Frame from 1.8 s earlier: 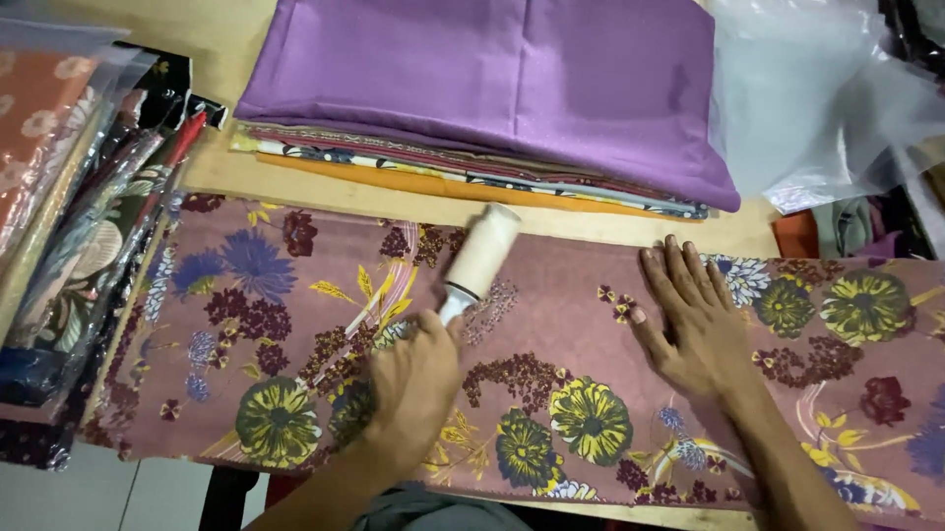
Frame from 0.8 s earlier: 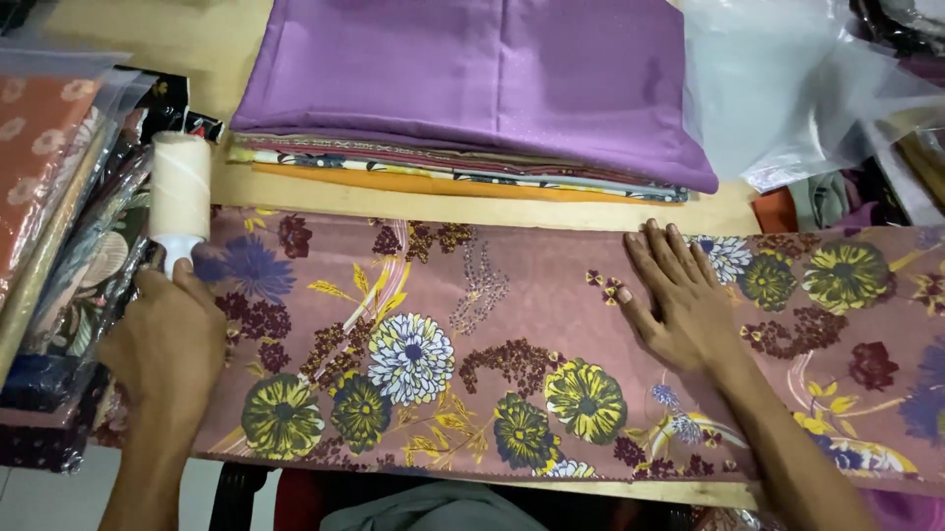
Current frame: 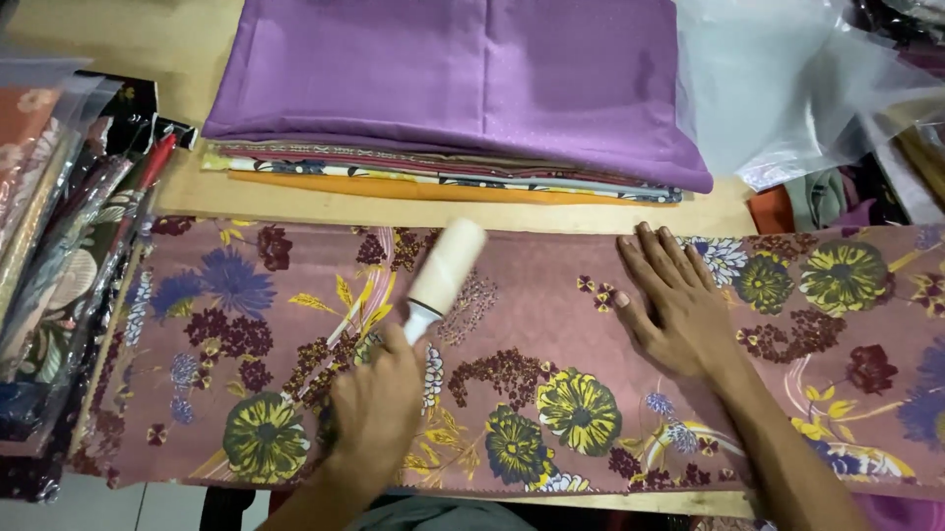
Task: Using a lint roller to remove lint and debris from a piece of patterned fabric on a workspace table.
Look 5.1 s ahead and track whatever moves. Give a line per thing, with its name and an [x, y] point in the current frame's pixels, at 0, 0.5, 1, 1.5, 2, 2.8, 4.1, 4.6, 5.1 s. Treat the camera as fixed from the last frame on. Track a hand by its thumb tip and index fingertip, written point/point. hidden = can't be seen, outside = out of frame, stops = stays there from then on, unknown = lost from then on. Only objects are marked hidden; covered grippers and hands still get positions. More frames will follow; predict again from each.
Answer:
white lint roller: [446, 270] [260, 227] [193, 202] [426, 296] [339, 257] [171, 217] [332, 218] [189, 214] [445, 290]
left hand: [425, 346]/[394, 334] [264, 299]/[227, 316] [198, 297]/[195, 311] [408, 360]/[375, 367] [339, 324]/[287, 326] [181, 281]/[160, 318] [338, 281]/[296, 296] [197, 266]/[179, 297] [430, 359]/[409, 365]

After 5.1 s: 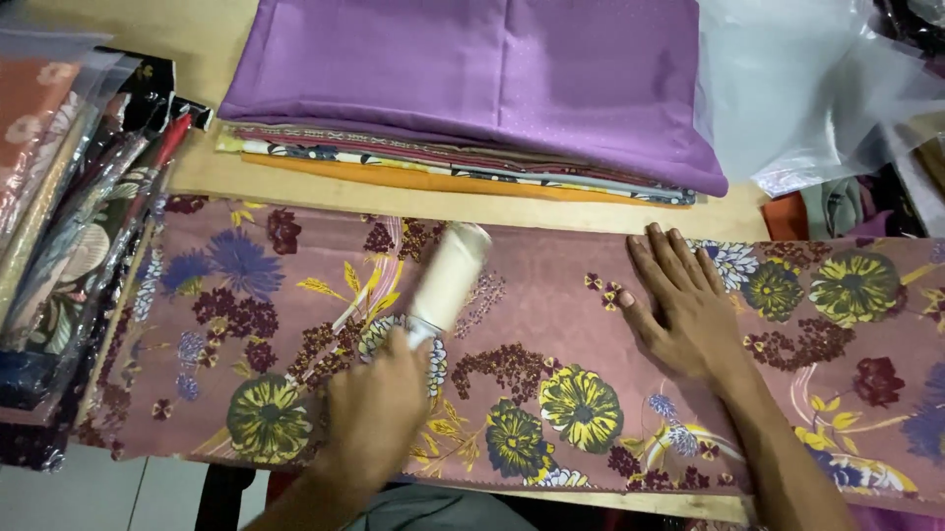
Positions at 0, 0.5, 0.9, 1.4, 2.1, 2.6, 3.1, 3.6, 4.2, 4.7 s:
white lint roller: [449, 280] [321, 239] [234, 224] [174, 208] [438, 283] [280, 233] [180, 219] [389, 276] [283, 247] [174, 220]
left hand: [431, 348]/[409, 353] [322, 303]/[289, 322] [233, 283]/[194, 300] [175, 267]/[150, 288] [427, 346]/[396, 342] [280, 294]/[248, 309] [179, 275]/[160, 306] [373, 350]/[342, 354] [288, 309]/[255, 335] [175, 278]/[140, 298]

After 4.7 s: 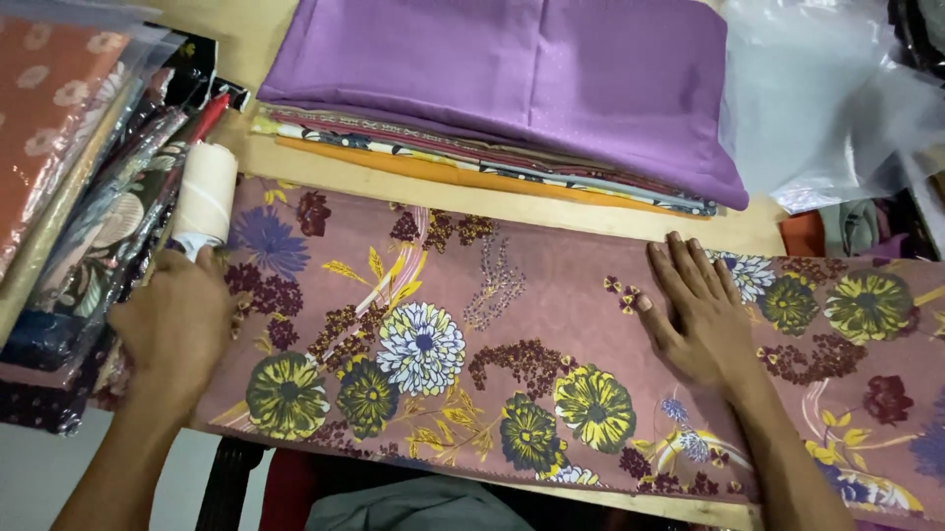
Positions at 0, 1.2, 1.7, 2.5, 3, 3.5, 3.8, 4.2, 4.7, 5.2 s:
white lint roller: [205, 195] [191, 208] [389, 344] [321, 330] [423, 402] [232, 358] [132, 359] [383, 322] [608, 323] [423, 229]
left hand: [202, 251]/[165, 268] [184, 278]/[166, 303] [365, 411]/[332, 416] [290, 426]/[269, 430] [396, 475]/[366, 479] [222, 431]/[207, 461] [130, 435]/[122, 473] [366, 452]/[371, 458] [591, 383]/[549, 368] [425, 290]/[377, 300]
right hand: [639, 300]/[654, 242] [642, 302]/[655, 243] [642, 300]/[654, 242] [646, 300]/[657, 243] [641, 295]/[652, 237] [644, 297]/[654, 239] [645, 297]/[656, 239] [653, 295]/[659, 241] [691, 286]/[661, 244] [680, 286]/[661, 243]

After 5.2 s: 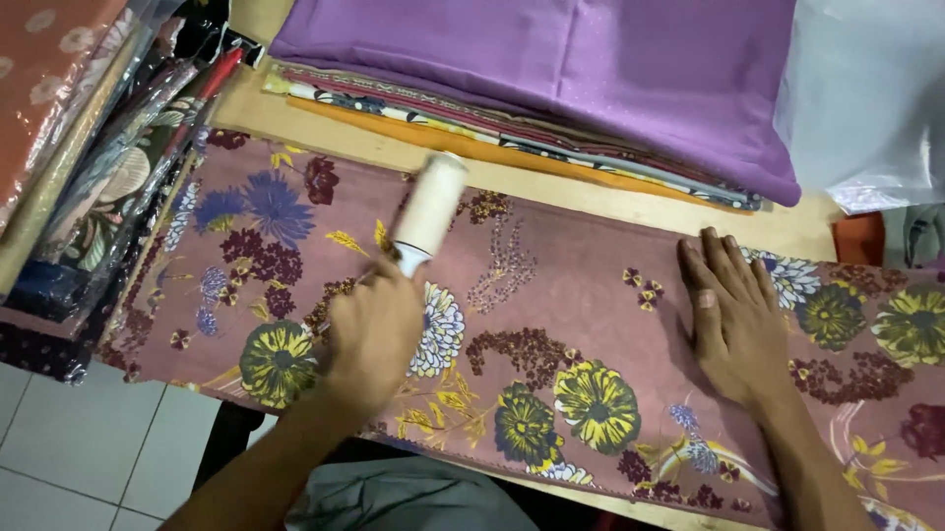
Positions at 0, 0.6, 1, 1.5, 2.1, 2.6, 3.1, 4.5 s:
white lint roller: [430, 208] [246, 162] [212, 155] [217, 101] [591, 304] [495, 229] [485, 222] [243, 147]
left hand: [427, 272]/[378, 279] [252, 223]/[201, 233] [220, 216]/[168, 221] [235, 206]/[205, 254] [563, 364]/[516, 344] [477, 299]/[432, 273] [470, 289]/[423, 272] [251, 198]/[222, 235]
right hand: [703, 291]/[688, 241] [696, 291]/[689, 238] [689, 292]/[691, 240] stops

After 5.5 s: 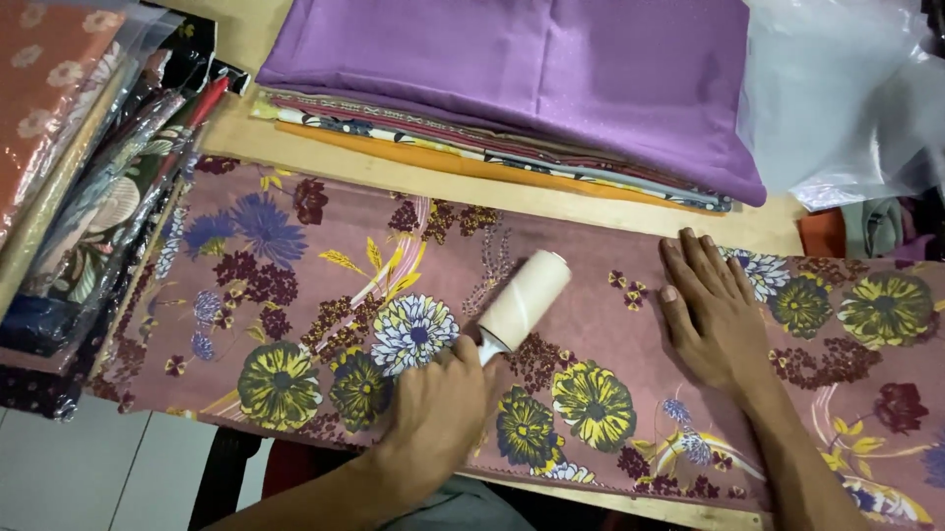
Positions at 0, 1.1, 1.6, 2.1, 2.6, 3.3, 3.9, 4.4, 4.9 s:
white lint roller: [524, 302] [209, 175] [618, 301] [543, 262] [331, 195] [365, 165] [609, 281] [404, 209] [220, 184]
left hand: [502, 364]/[465, 354] [219, 230]/[194, 274] [599, 368]/[556, 348] [522, 328]/[491, 307] [335, 268]/[299, 273] [400, 264]/[380, 288] [586, 347]/[553, 319] [402, 278]/[374, 283] [230, 244]/[198, 269]
right hand: [664, 288]/[668, 238] [664, 291]/[667, 239] [668, 289]/[671, 237] [672, 290]/[670, 239] [669, 289]/[664, 240] [665, 292]/[667, 241] [688, 286]/[700, 235] [686, 279]/[698, 234] [682, 280]/[695, 231]

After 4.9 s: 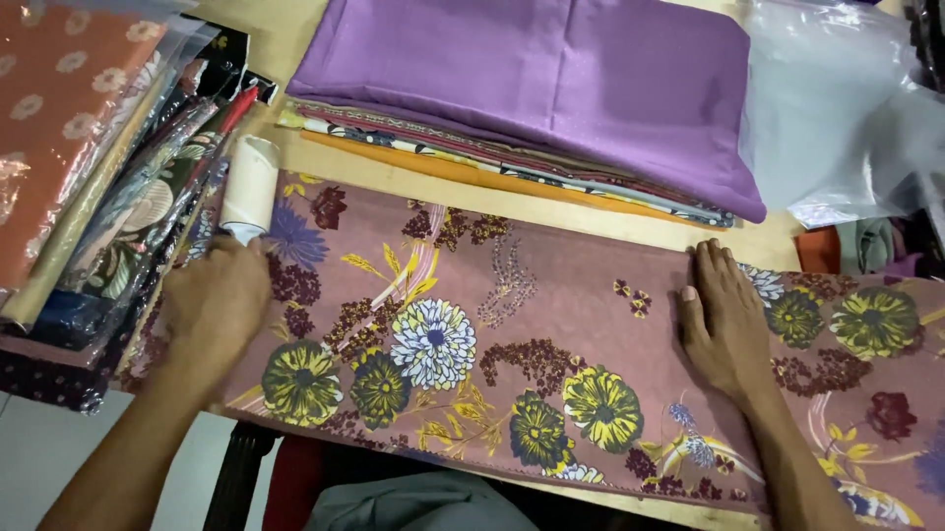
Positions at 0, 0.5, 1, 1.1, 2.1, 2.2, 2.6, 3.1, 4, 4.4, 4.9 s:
white lint roller: [250, 186] [329, 143] [484, 221] [486, 220] [526, 246] [556, 247] [730, 279] [622, 266] [804, 308] [512, 340] [716, 309]
left hand: [257, 244]/[224, 267] [313, 213]/[318, 264] [486, 289]/[478, 327] [483, 289]/[469, 323] [438, 267]/[446, 212] [437, 268]/[447, 211] [443, 270]/[448, 207] [442, 272]/[445, 204] [451, 305]/[459, 235] [447, 317]/[471, 244] [455, 347]/[482, 276]
right hand: [688, 288]/[699, 243] [626, 311]/[637, 265] [466, 276]/[462, 318] [466, 271]/[475, 323] [511, 319]/[532, 330] [542, 313]/[563, 330] [713, 336]/[719, 368] [614, 346]/[620, 357] [781, 351]/[793, 401] [520, 406]/[547, 412] [706, 370]/[728, 396]

